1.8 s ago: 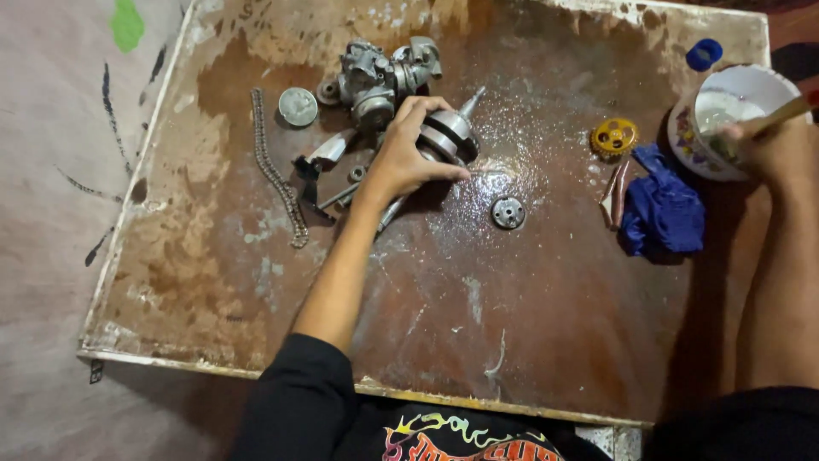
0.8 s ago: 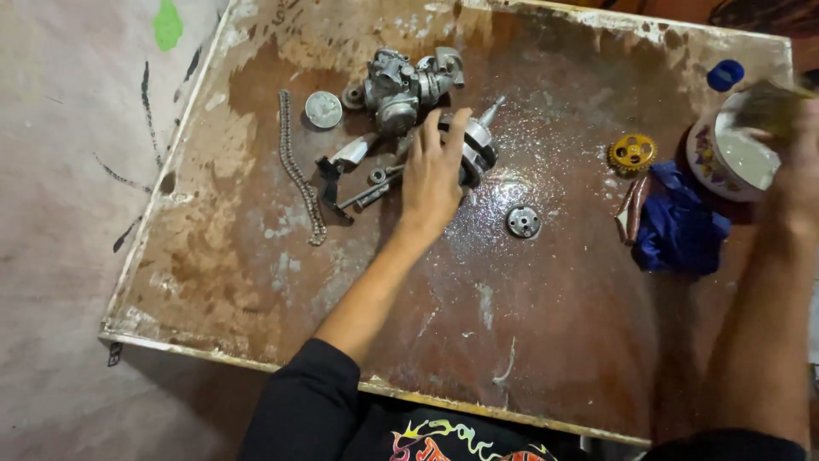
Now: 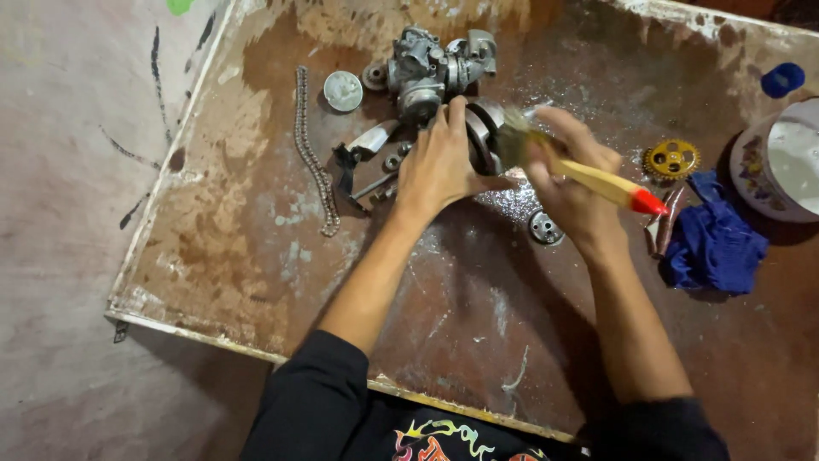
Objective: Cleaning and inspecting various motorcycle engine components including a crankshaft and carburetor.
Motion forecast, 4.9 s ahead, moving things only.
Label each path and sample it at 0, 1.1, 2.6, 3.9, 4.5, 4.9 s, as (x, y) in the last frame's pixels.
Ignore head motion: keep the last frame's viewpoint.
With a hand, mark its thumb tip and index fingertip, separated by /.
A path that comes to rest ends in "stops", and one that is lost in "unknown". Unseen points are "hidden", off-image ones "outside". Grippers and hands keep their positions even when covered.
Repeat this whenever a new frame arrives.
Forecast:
yellow paintbrush with red tip: (576, 170) (535, 192) (532, 158) (573, 179) (635, 175) (618, 184)
left hand: (485, 168)/(452, 97) (493, 173)/(451, 110) (490, 168)/(456, 111) (482, 187)/(444, 86) (499, 180)/(453, 90) (497, 167)/(456, 96)
right hand: (539, 148)/(537, 145) (510, 162)/(505, 160) (513, 130)/(507, 143) (527, 163)/(524, 163) (600, 192)/(621, 197) (693, 237)/(751, 229)

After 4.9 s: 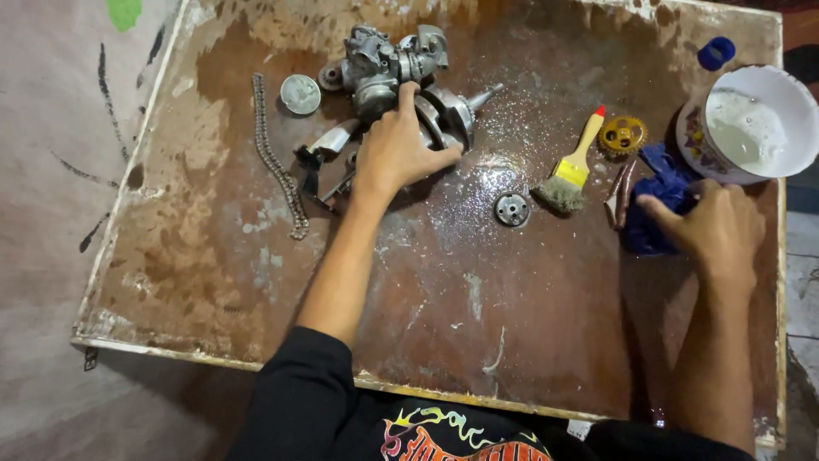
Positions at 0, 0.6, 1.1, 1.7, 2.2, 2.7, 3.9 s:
blue cloth: (662, 205) (669, 216) (685, 220) (686, 220) (688, 219) (569, 197) (572, 198)
right hand: (648, 208)/(699, 196) (678, 256)/(716, 213) (716, 228)/(750, 187) unknown

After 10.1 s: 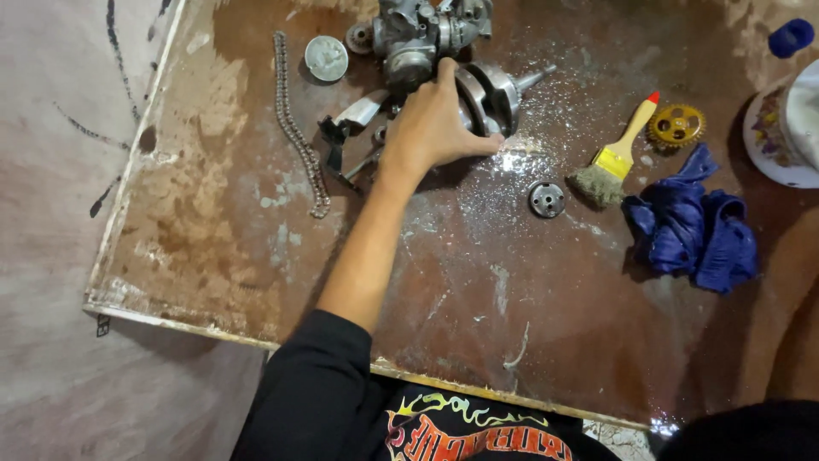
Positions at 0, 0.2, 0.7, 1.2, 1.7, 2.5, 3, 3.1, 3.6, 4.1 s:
folded reddish-brown sandpaper: hidden hidden (502, 136) (481, 140) (483, 144) (484, 141) (485, 135) (488, 135) (496, 146) (497, 129)
left hand: (499, 145)/(444, 61) (497, 145)/(443, 62) (483, 148)/(440, 71) (483, 151)/(446, 81) (488, 156)/(436, 78) (481, 151)/(430, 67) (489, 156)/(430, 67) (489, 155)/(431, 67) stops

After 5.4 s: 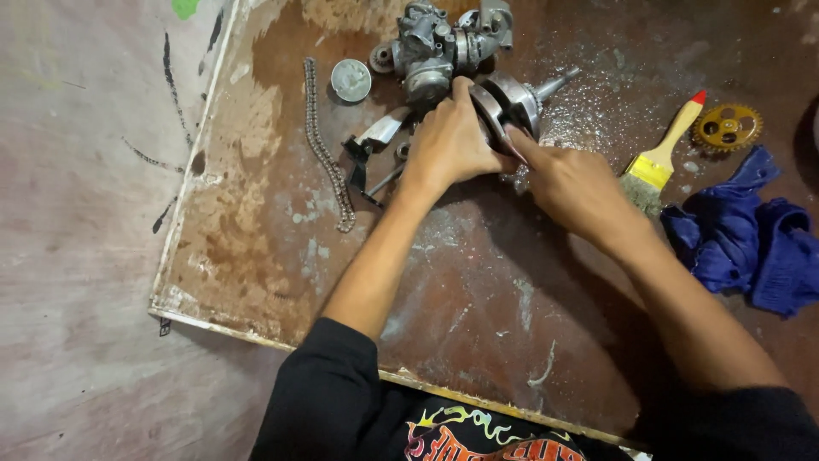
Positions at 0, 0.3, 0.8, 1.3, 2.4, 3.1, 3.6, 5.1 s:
steel crankshaft: (504, 111) (504, 118) (502, 108) (506, 104) (506, 99) (504, 103) (508, 97) (510, 94)
folded reddish-brown sandpaper: (514, 143) (509, 149) (512, 136) (517, 159) (517, 132) (520, 137) (507, 119) (509, 102)
left hand: (505, 157)/(459, 90) (496, 155)/(458, 90) (510, 155)/(460, 84) (512, 148)/(491, 58) (477, 143)/(480, 54) (507, 150)/(472, 59) (486, 140)/(475, 53) (496, 139)/(474, 54)
right hand: (541, 170)/(511, 134) (532, 167)/(515, 124) (543, 172)/(512, 127) (542, 180)/(522, 132) (519, 146)/(512, 171) (526, 165)/(514, 124) (512, 140)/(507, 124) (519, 131)/(514, 97)

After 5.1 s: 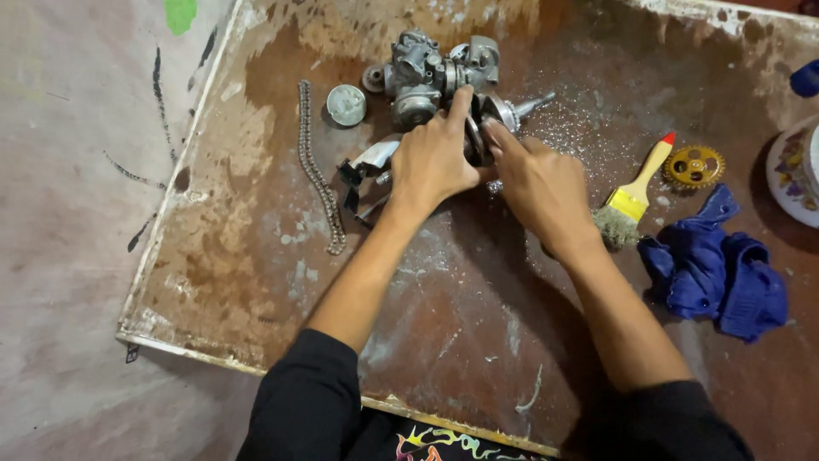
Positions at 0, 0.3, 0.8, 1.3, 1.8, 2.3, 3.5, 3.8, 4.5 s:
folded reddish-brown sandpaper: (490, 131) (489, 137) (476, 125) (485, 130) (487, 138) (481, 124) (474, 118) (484, 131) (534, 152)
left hand: (477, 164)/(457, 85) (478, 164)/(455, 84) (481, 161)/(451, 88) (479, 157)/(451, 81) (481, 160)/(450, 87) (477, 161)/(449, 81) (460, 158)/(453, 79) (453, 163)/(450, 81) (493, 168)/(453, 83)
right hand: (499, 158)/(494, 126) (508, 162)/(497, 126) (490, 150)/(485, 117) (492, 150)/(487, 118) (495, 150)/(489, 116) (496, 148)/(488, 112) (487, 136)/(480, 108) (496, 151)/(487, 123) (543, 161)/(537, 181)

